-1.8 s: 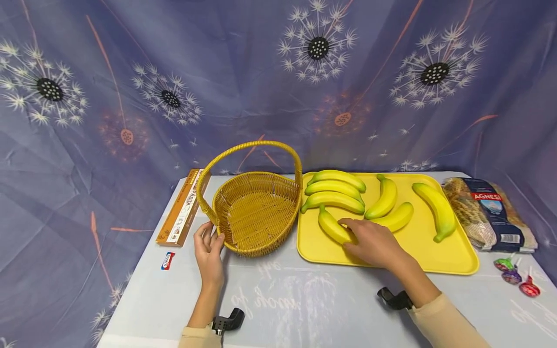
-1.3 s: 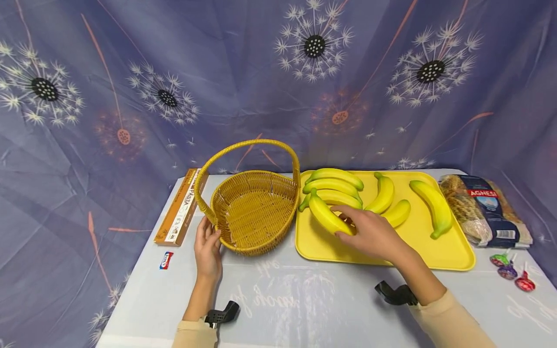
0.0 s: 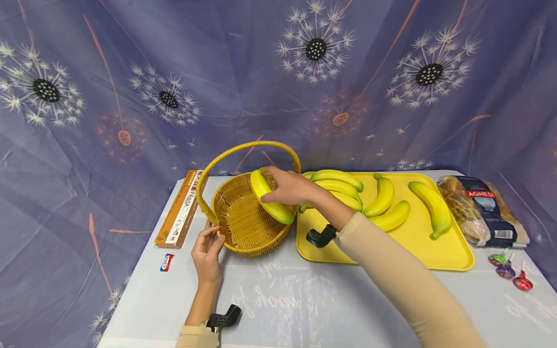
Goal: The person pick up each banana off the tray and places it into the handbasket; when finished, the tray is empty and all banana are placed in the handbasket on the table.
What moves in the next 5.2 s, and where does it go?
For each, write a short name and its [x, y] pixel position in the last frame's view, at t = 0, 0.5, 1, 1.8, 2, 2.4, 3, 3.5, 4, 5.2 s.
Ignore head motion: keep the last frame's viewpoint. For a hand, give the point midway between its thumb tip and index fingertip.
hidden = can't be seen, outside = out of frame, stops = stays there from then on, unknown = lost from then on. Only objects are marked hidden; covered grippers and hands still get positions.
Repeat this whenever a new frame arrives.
yellow banana: [268, 199] [258, 205] [251, 223] [253, 235] [254, 236] [256, 239] [260, 237] stops
right hand: [259, 184] [250, 198] [260, 224] [265, 233] [266, 236] [271, 235] [266, 216] [307, 204] [370, 214] [381, 228]

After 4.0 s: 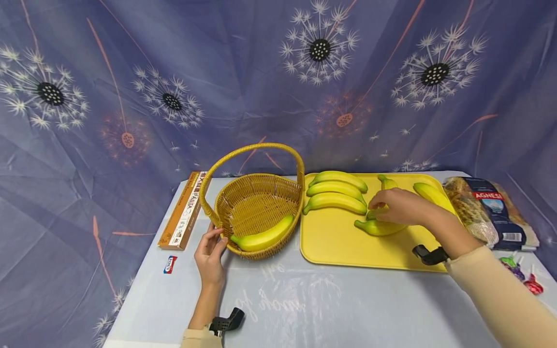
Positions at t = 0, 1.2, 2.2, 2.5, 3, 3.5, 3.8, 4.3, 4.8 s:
yellow banana: [386, 227] [387, 228] [346, 215] [325, 207] [299, 205] [277, 206] [265, 208] [256, 213] [255, 225]
right hand: [375, 216] [386, 230] [346, 218] [325, 211] [296, 209] [273, 207] [259, 209] [247, 213] [246, 224]

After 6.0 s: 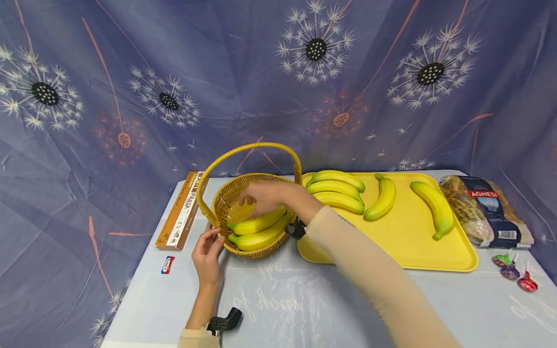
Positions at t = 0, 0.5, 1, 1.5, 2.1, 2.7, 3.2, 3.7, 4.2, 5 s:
yellow banana: [335, 199] [335, 199] [335, 199] [333, 202] [330, 200] [316, 201] [288, 202] [258, 196] [248, 195] [248, 194]
right hand: [244, 214] [281, 200] [327, 198] [335, 201] [338, 201] [325, 200] [297, 199] [268, 195] [257, 194] [255, 192]

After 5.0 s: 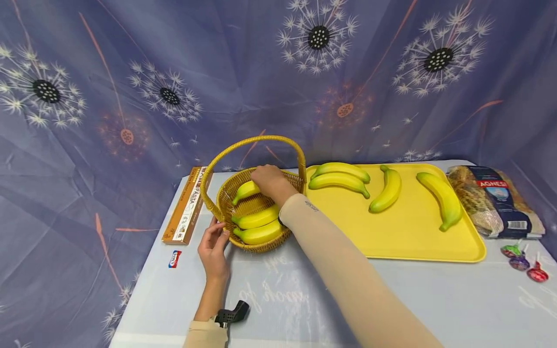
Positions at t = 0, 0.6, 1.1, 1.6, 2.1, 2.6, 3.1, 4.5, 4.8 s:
yellow banana: [252, 189] [248, 189] [249, 188] [264, 191] stops
yellow banana: [339, 180] [339, 180] [339, 180] [339, 180] [339, 180] [339, 180] [346, 182] [346, 196] [332, 201]
right hand: [259, 187] [256, 189] [257, 183] [259, 172] [299, 177] [354, 174] [345, 180] [343, 183] [329, 187]

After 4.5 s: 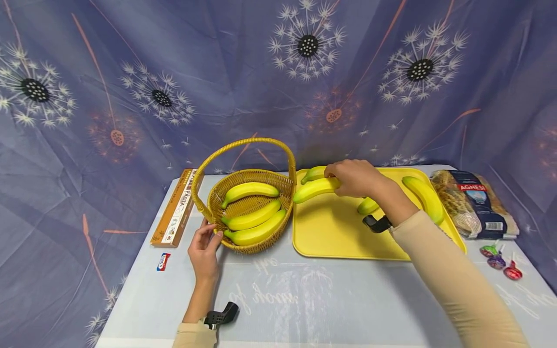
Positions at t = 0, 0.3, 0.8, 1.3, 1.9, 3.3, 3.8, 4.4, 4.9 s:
yellow banana: [321, 186] [305, 189] [273, 187] [249, 184] [247, 188] [245, 206] stops
right hand: [332, 185] [318, 189] [283, 187] [258, 182] [254, 186] [252, 198] [253, 203] stops

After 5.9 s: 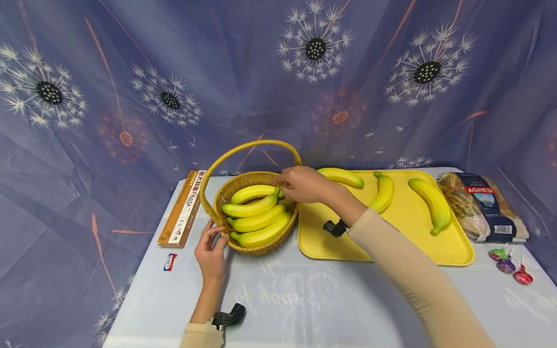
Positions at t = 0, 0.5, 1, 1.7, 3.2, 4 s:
yellow banana: [339, 175] [339, 175] [332, 174] [333, 180] [299, 199] [254, 206]
right hand: [278, 188] [328, 179] [345, 173] [342, 182] [309, 200] [263, 198]

